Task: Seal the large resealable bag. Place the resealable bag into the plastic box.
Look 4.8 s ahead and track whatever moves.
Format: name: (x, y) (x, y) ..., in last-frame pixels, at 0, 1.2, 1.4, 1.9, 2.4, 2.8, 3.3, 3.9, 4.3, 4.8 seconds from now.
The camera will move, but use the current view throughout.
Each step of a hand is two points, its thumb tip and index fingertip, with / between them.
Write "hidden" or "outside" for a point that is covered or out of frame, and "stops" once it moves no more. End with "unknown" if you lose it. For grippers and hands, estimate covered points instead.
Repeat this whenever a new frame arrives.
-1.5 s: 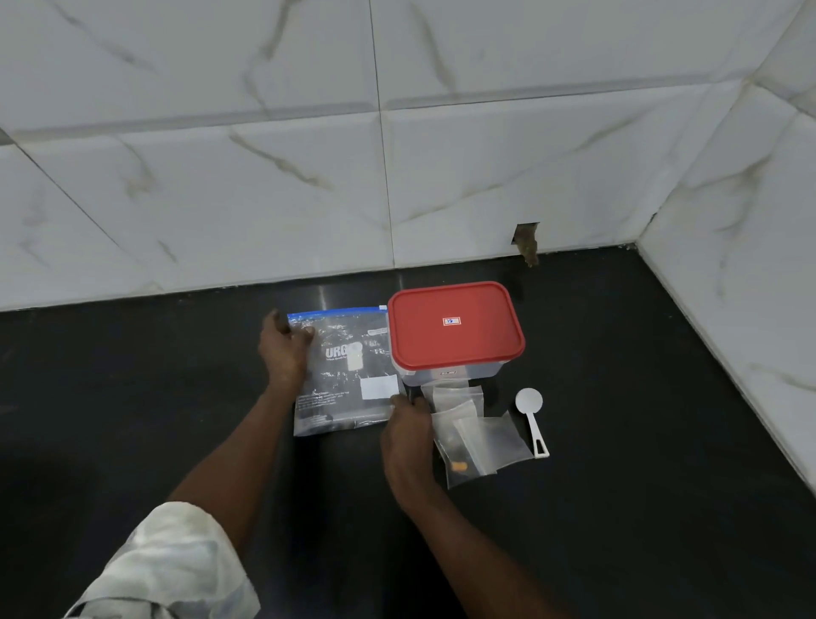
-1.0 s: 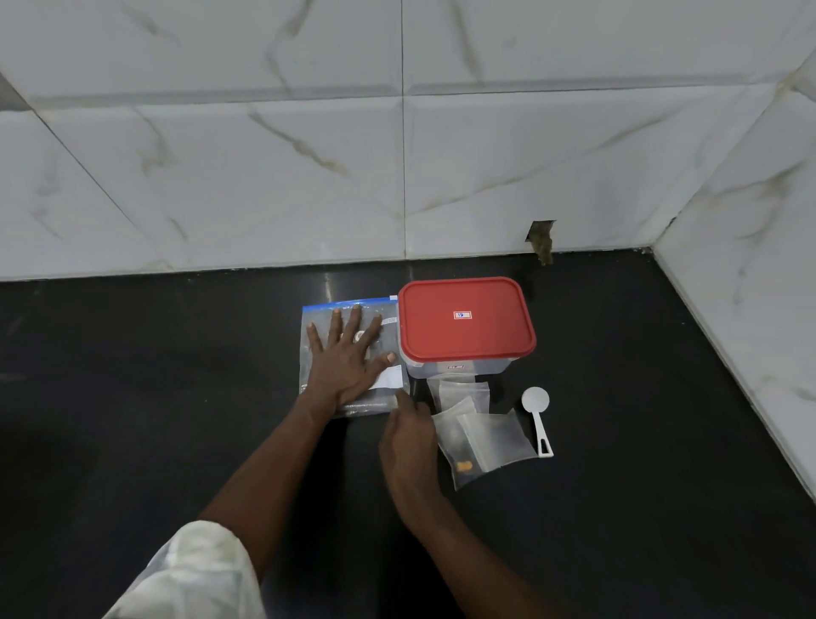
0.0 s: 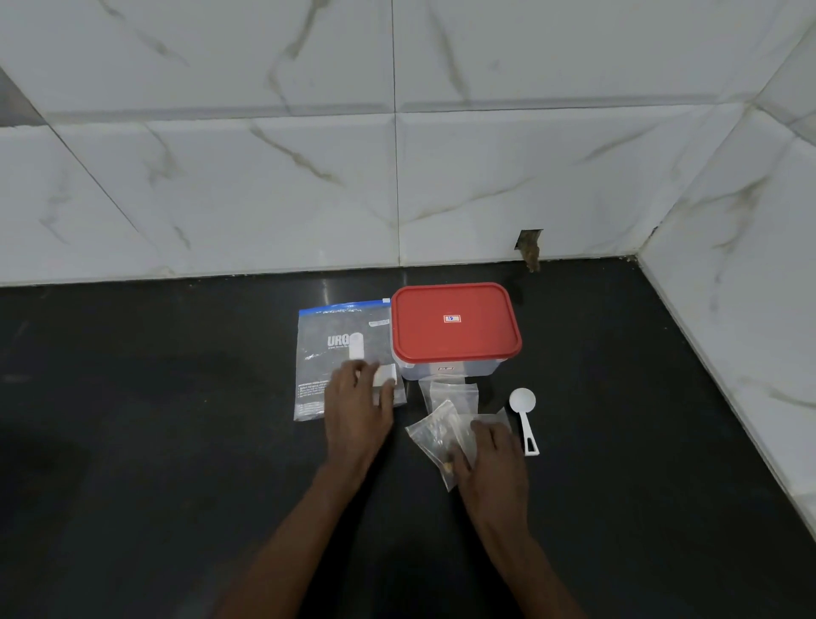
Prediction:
red plastic lid: (454, 322) (454, 322) (454, 322) (452, 322) (449, 311) (373, 429) (358, 429) (364, 432) (357, 433) (357, 433)
small translucent zip bag: (482, 434) (464, 426) (466, 420) (470, 428) (470, 428) (470, 428) (470, 428) (470, 428) (469, 433) (471, 443)
bunch of small zip bags with orange bits: (439, 433) (458, 400) (463, 392) (475, 405) stops
left hand: (389, 380)/(374, 365) (429, 434)/(438, 421) (444, 433)/(459, 434) (403, 326)/(402, 333) (384, 328)/(383, 318) (308, 433)/(312, 435) (308, 446)/(299, 446) (340, 435)/(328, 428) (455, 434)/(443, 418) (456, 439)/(447, 419)
right hand: (455, 460)/(469, 437) (481, 450)/(477, 418) (469, 449)/(465, 421) (509, 320)/(510, 324) (511, 320)/(510, 305) (444, 425)/(430, 420) (422, 424)/(414, 433) (489, 415)/(496, 391) (483, 424)/(490, 387) (489, 439)/(486, 402)

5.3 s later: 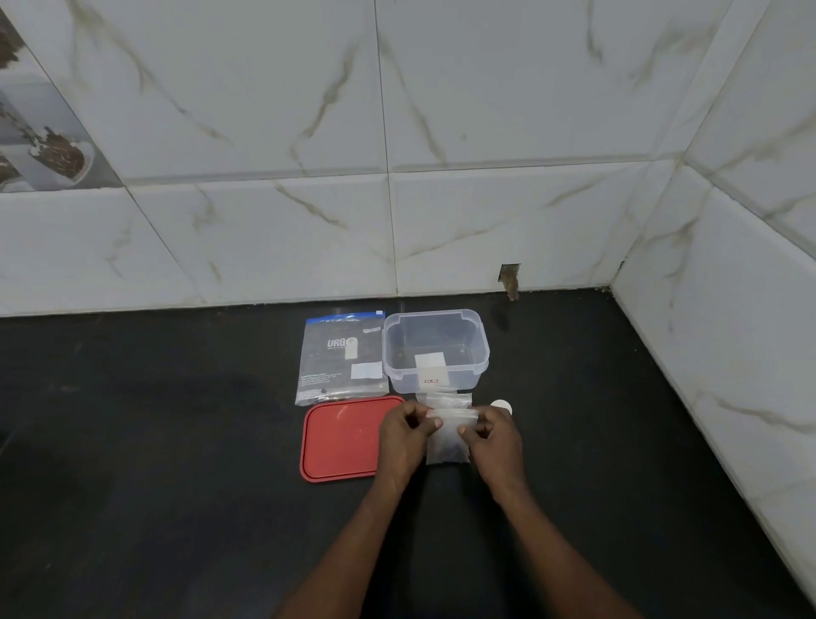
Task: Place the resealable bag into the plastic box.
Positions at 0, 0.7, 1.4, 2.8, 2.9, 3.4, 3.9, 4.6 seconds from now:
small translucent zip bag: (450, 435) (449, 348) stops
bunch of small zip bags with orange bits: (445, 401) (445, 401) (445, 401) (439, 411) (443, 411) (445, 411) (443, 404) (460, 382)
left hand: (435, 424)/(433, 421) (440, 354)/(436, 354) (446, 359)/(433, 355) (415, 404)/(419, 400) (425, 408)/(423, 397) (436, 408)/(436, 410) (437, 386)/(426, 398) (389, 340)/(378, 338)
right hand: (464, 430)/(464, 416) (459, 351)/(458, 351) (485, 340)/(486, 332) (459, 404)/(456, 409) (460, 405)/(457, 410) (459, 403)/(462, 398) (453, 405)/(451, 403) (477, 382)/(472, 385)

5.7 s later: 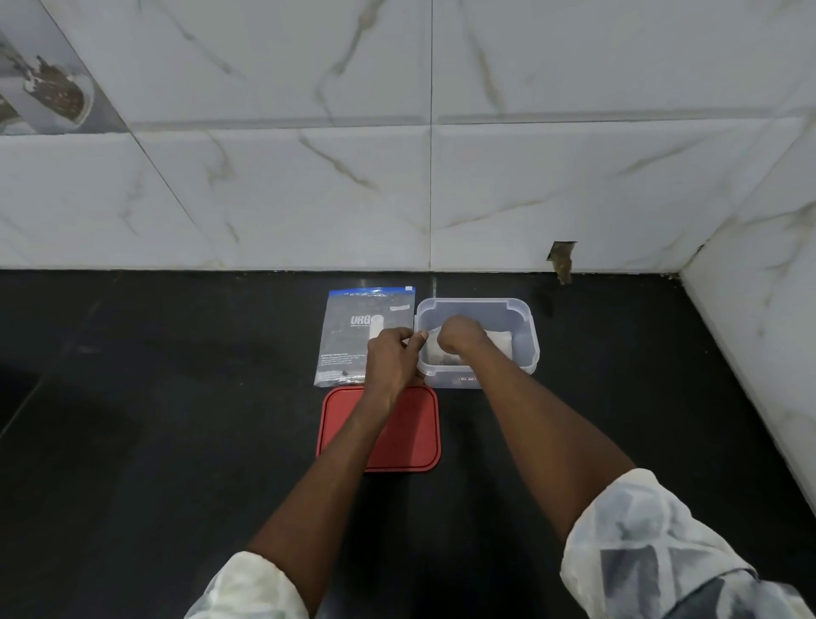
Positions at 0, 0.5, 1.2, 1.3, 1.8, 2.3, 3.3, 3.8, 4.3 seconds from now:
red plastic lid: (381, 428) (381, 428) (381, 428) (381, 428) (381, 428) (379, 443) (484, 331) (478, 332) (474, 334)
clear plastic box: (477, 342) (473, 343) (502, 366) stops
bunch of small zip bags with orange bits: (445, 348) (449, 349) (468, 351) (468, 349) (453, 350) (453, 350) hidden hidden hidden
left hand: (422, 333)/(424, 340) (414, 323)/(409, 329) (450, 362)/(452, 343) (449, 362)/(452, 343) (328, 386)/(337, 390) (319, 418)/(315, 424) (414, 335)/(418, 317) (420, 331)/(408, 321) (415, 285)/(418, 320)
right hand: (450, 337)/(452, 333) (463, 322)/(467, 319) (482, 355)/(483, 337) (487, 348)/(485, 334) (475, 387)/(473, 401) (438, 421)/(436, 425) (544, 344)/(537, 344) (539, 347)/(538, 353) (533, 290)/(518, 316)

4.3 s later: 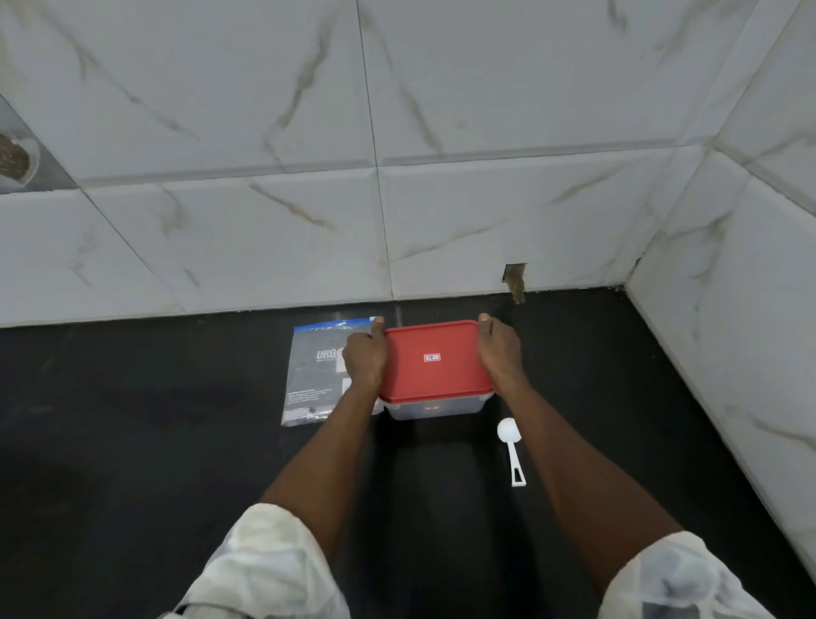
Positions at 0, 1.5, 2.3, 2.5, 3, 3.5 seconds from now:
white measuring spoon: (513, 448) (513, 448) (469, 354) (466, 357) (470, 344) (474, 351)
left hand: (376, 317)/(381, 351) (339, 366)/(353, 382) (403, 399)/(401, 368) (408, 400)/(413, 387) (403, 396)/(401, 385) (406, 392)/(401, 377)
right hand: (487, 314)/(476, 339) (521, 406)/(527, 417) (470, 342)/(475, 352) (473, 347)/(481, 351) (482, 350)/(484, 353) (477, 397)/(486, 369)

